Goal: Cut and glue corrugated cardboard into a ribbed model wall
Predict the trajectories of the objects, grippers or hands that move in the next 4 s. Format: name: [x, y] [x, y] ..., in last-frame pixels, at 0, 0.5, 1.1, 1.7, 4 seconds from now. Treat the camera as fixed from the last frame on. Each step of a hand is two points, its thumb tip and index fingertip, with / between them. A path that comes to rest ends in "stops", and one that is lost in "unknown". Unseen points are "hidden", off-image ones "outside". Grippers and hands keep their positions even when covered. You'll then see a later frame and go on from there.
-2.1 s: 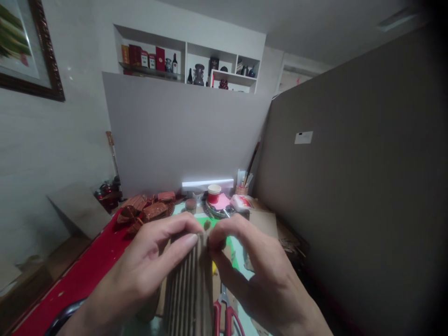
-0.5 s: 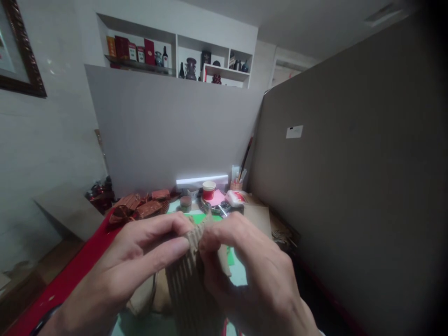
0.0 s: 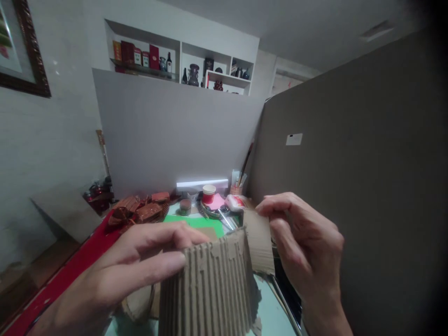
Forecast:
ribbed corrugated cardboard piece: [209, 287] [207, 286] [198, 259] [199, 228] [273, 219]
long smooth-faced cardboard strip: [260, 241] hidden hidden hidden [309, 251]
left hand: [191, 247]/[195, 259] [196, 249]/[204, 248] [180, 205]/[201, 202] [180, 204]/[181, 184] [267, 205]/[268, 201]
right hand: [271, 210]/[262, 214] [222, 232]/[222, 238] [230, 210]/[219, 217] [227, 209]/[225, 220] [332, 231]/[319, 235]

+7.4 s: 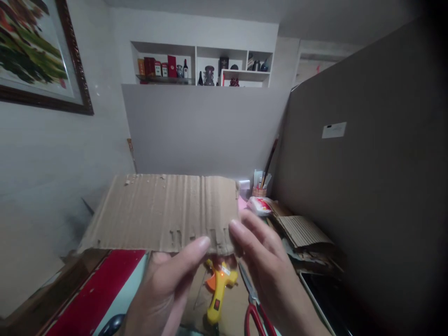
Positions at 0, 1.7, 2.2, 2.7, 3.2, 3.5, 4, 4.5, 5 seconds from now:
long smooth-faced cardboard strip: [168, 214] [142, 247] [181, 226] [196, 222] [224, 212] [225, 281] [214, 286] [216, 254] [209, 282]
right hand: [230, 221]/[226, 234] [252, 230]/[248, 243] [264, 206]/[260, 209] [266, 216]/[271, 238] [266, 221]/[273, 246] [234, 240]/[246, 272] [218, 254]/[230, 274] [212, 247]/[219, 271] [215, 246]/[225, 266]

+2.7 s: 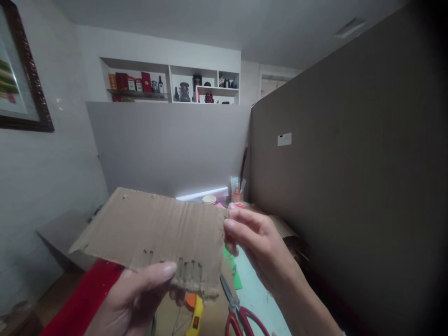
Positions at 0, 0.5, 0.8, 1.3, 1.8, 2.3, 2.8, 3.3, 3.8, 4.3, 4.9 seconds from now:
long smooth-faced cardboard strip: [160, 238] [190, 223] [185, 292] [175, 299] [180, 267] [170, 296] [174, 304] [176, 287] [185, 250] [181, 270] [185, 248]
left hand: [178, 265]/[171, 261] [184, 235]/[177, 250] [187, 248]/[180, 260] [178, 250]/[179, 282] [180, 249]/[176, 283] [178, 243]/[176, 264] [180, 243]/[175, 276] [176, 243]/[172, 267] [180, 257]/[180, 272] [171, 252]/[173, 261] [183, 249]/[182, 243]
right hand: [223, 222]/[229, 242] [222, 226]/[229, 248] [192, 249]/[204, 278] [178, 266]/[192, 284] [175, 261]/[183, 284] [177, 258]/[188, 277] [175, 252]/[190, 282] [183, 251]/[188, 279] [188, 245]/[200, 272] [190, 243]/[199, 271] [192, 238]/[198, 263]

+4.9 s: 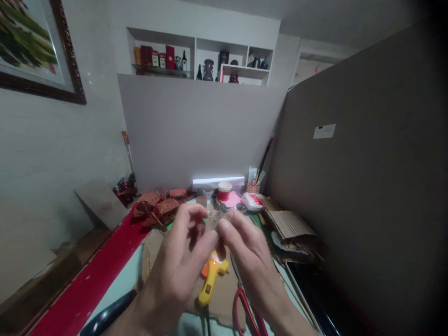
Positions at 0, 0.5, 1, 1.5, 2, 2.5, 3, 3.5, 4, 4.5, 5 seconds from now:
long smooth-faced cardboard strip: [214, 224] [215, 226] [206, 226] [198, 240] [214, 224] [206, 231] [197, 247] [198, 258] [196, 261] [202, 264] [204, 262]
left hand: [212, 225]/[210, 219] [207, 228]/[205, 252] [196, 219]/[194, 241] [200, 212]/[199, 230] [204, 211]/[201, 234] [200, 211]/[195, 235] [201, 210]/[201, 231] [200, 210]/[202, 214] [202, 211]/[204, 233] [198, 219]/[196, 210] [198, 216]/[194, 207]
right hand: [221, 216]/[225, 240] [219, 217]/[226, 241] [200, 228]/[199, 251] [206, 224]/[205, 250] [202, 232]/[197, 250] [203, 234]/[199, 253] [204, 235]/[205, 266] [207, 235]/[197, 257] [212, 236]/[201, 258] [206, 233]/[188, 236] [212, 235]/[193, 227]

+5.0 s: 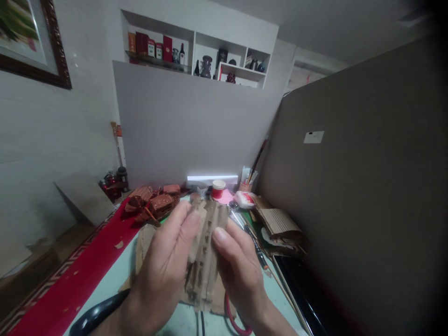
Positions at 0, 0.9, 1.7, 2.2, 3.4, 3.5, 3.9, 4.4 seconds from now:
long smooth-faced cardboard strip: [206, 252] [219, 205] [211, 228] [215, 244] [206, 250] [202, 255] [197, 258] [191, 254]
left hand: [201, 209]/[195, 202] [189, 197]/[192, 200] [214, 228]/[218, 202] [213, 249]/[223, 221] [202, 225]/[207, 204] [205, 219]/[210, 202] [204, 222]/[202, 205] [203, 217]/[205, 200]
right hand: [215, 228]/[196, 220] [224, 218]/[213, 210] [214, 230]/[221, 209] [225, 232]/[226, 239] [221, 248]/[218, 237] [218, 249]/[218, 241] [210, 247]/[208, 241] [211, 253]/[209, 247]

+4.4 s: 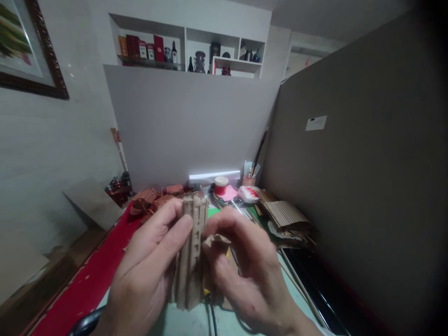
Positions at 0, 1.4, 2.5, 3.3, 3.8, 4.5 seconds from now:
long smooth-faced cardboard strip: [191, 254] [190, 247] [187, 251] [198, 245] [205, 251] [206, 253]
left hand: [200, 215]/[202, 197] [192, 205]/[199, 200] [201, 211]/[202, 218] [194, 220]/[199, 221] unknown
right hand: [213, 251]/[209, 245] [209, 252]/[204, 242] [203, 258]/[202, 263] [209, 255]/[208, 228] [225, 252]/[233, 253] [222, 245]/[237, 242]

